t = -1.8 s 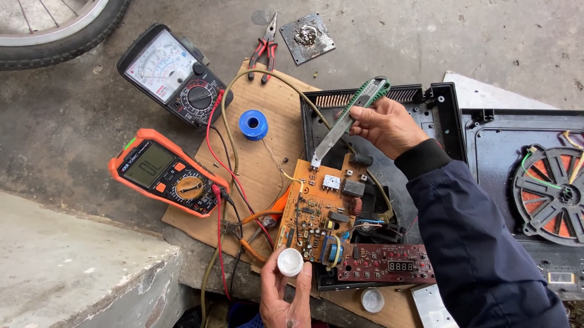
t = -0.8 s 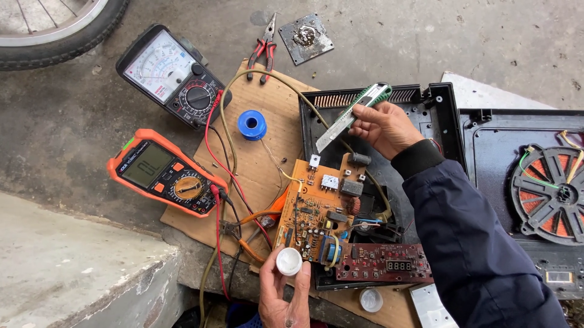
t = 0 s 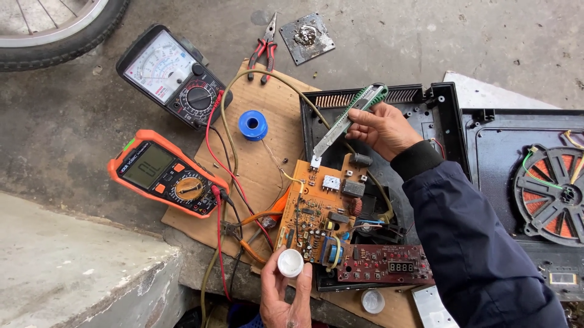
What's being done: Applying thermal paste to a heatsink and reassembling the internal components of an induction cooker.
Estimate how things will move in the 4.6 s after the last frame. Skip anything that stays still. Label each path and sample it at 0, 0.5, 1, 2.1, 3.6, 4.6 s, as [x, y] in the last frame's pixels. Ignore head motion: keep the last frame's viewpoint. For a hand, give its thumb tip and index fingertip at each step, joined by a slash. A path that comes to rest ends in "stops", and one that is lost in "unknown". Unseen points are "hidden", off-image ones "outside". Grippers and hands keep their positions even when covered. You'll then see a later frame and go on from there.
green utility knife: [350, 118] [345, 122] [344, 119] [332, 120] [306, 115] [299, 104]
right hand: [355, 112]/[356, 111] [350, 115]/[355, 113] [348, 113]/[350, 112] [338, 114]/[338, 111] [323, 110]/[321, 102] [324, 97]/[320, 88]

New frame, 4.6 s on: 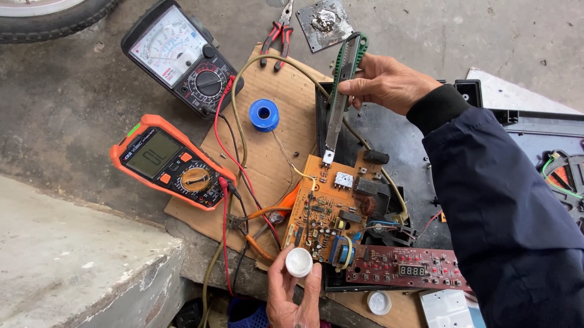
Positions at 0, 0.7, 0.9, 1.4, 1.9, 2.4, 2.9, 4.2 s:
green utility knife: [342, 92] outside outside outside outside outside outside outside
small white thermal paste jar: [298, 262] [292, 279] [313, 297] outside outside outside outside outside
round jar lid: [380, 302] [380, 302] [380, 302] [380, 302] [380, 302] [380, 302] [380, 302] outside
left hand: [319, 273]/[293, 250] [313, 290]/[289, 266] [335, 313]/[308, 282] outside outside outside outside outside
right hand: [346, 88]/[341, 77] outside outside outside outside outside outside/[409, 324] outside

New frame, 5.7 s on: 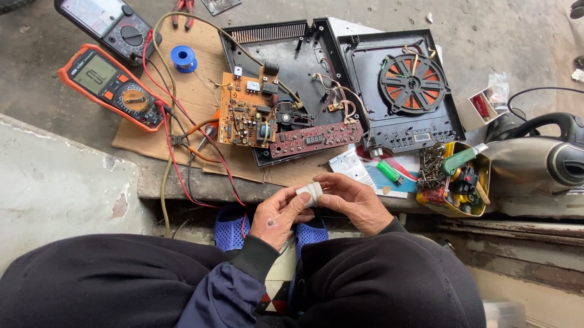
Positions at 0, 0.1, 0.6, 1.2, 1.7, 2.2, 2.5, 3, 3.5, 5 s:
small white thermal paste jar: [307, 196] [307, 196] [305, 198] [310, 197] [311, 198] [316, 197] [314, 192] [340, 184] [363, 185] hidden
round jar lid: [317, 192] [317, 192] [315, 195] [322, 196] [322, 195] [324, 196] [325, 191] [336, 185] hidden hidden
left hand: [309, 194]/[307, 188] [308, 194]/[307, 189] [303, 193]/[305, 195] [317, 205]/[308, 185] [316, 202]/[308, 185] [317, 203]/[311, 191] [303, 199]/[303, 190] [324, 192]/[321, 184] [342, 187]/[339, 185] [228, 165]/[238, 163]
right hand: [321, 199]/[317, 178] [320, 201]/[317, 178] [315, 205]/[313, 181] [325, 187]/[319, 188] [327, 197]/[321, 177] [321, 207]/[319, 189] [336, 187]/[326, 189] [349, 184]/[341, 180] [368, 180]/[360, 179] [461, 195]/[474, 187]

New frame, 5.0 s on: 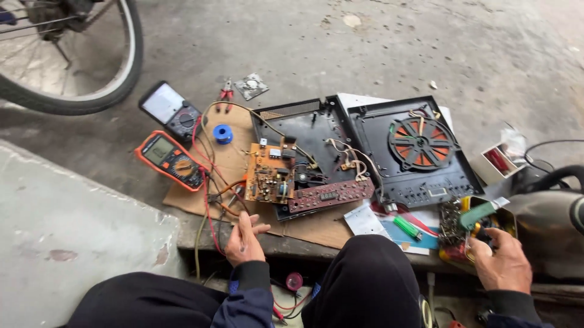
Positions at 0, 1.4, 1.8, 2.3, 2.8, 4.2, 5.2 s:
finned aluminium heatsink: [366, 222] [366, 222] [365, 216] [366, 210] [319, 183] [263, 184] [264, 185]
left hand: [244, 218]/[254, 216] [356, 238]/[341, 205] [368, 247]/[353, 192] [369, 238]/[356, 184] [335, 221]/[287, 165] [283, 213]/[213, 177] [285, 213]/[217, 179]
right hand: [473, 241]/[489, 233] [444, 159]/[464, 132] [478, 161]/[489, 138] [495, 163]/[504, 141] [409, 164]/[410, 148] [287, 175]/[284, 176] [289, 173]/[286, 174]

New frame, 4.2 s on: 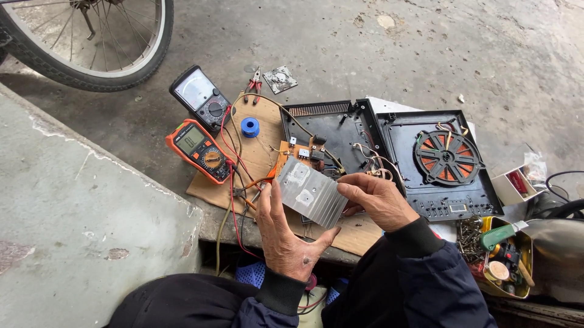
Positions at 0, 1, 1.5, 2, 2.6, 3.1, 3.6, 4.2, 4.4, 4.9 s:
finned aluminium heatsink: [312, 192] [312, 193] [317, 209] [296, 201] [306, 226] [319, 214] [320, 216] [317, 213] stops
left hand: [337, 228]/[276, 185] [337, 228]/[274, 185] [312, 230]/[284, 212] [265, 220]/[306, 209] [267, 242]/[319, 237] [283, 227]/[282, 213] [291, 228]/[283, 215] [287, 230]/[280, 214] stops
right hand: [344, 189]/[336, 187] [346, 187]/[339, 186] [348, 187]/[341, 186] [326, 219]/[329, 172] [329, 256]/[329, 197] [336, 245]/[346, 194] [336, 245]/[348, 189] [333, 243]/[349, 187] stops

